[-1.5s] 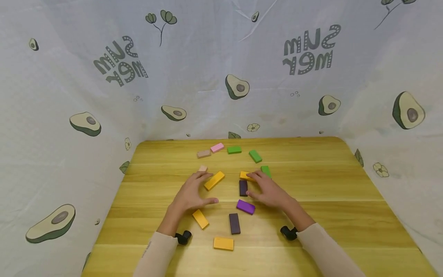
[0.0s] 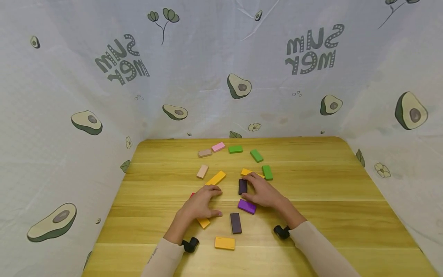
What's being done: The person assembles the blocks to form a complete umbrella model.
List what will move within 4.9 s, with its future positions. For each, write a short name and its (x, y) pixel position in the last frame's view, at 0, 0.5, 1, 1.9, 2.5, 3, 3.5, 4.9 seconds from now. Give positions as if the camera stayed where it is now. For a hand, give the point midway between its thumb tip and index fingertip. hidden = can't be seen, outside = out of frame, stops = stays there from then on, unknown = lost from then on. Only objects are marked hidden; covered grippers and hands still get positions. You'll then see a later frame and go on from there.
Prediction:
dark purple block: (243, 187) (238, 184) (235, 183) stops
left hand: (230, 205) (230, 205) (230, 204) (231, 204) (237, 201) (250, 205) (251, 206) (250, 209)
right hand: (250, 188) (244, 185) (241, 184) stops

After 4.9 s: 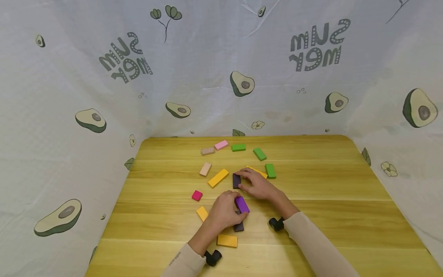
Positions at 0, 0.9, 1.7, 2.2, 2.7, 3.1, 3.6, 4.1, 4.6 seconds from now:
bright purple block: (242, 205) (236, 198) stops
left hand: (253, 207) (246, 199) (246, 197) (247, 197) (247, 192) (247, 191) unknown
right hand: (244, 181) (245, 180) (245, 180) (244, 180) (245, 180) (245, 180) (248, 180) (251, 185) (251, 198)

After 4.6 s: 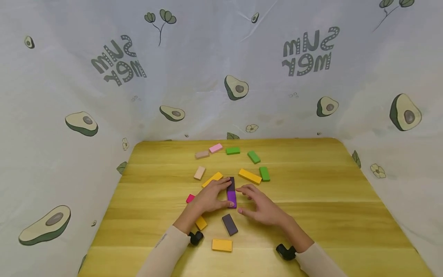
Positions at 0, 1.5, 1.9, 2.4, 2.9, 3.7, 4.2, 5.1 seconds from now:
right hand: (245, 201) (240, 222) (242, 220) (242, 220) (241, 219) (242, 219) (242, 220) (253, 187)

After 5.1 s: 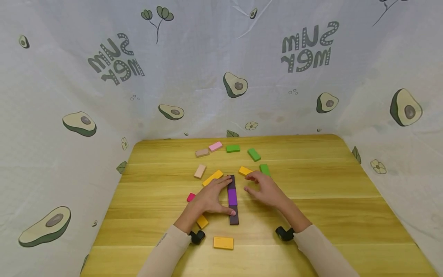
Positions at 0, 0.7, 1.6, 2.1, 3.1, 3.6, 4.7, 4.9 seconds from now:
long yellow block: (250, 173) (249, 172) (243, 170) stops
right hand: (253, 184) (253, 172) (248, 170) (244, 171) (244, 172) (244, 172) (241, 187) (241, 192)

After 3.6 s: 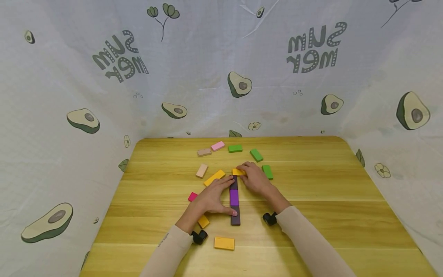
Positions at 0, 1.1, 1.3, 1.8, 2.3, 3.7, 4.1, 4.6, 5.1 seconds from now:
right hand: (246, 173) (244, 188) (243, 192) (242, 195) stops

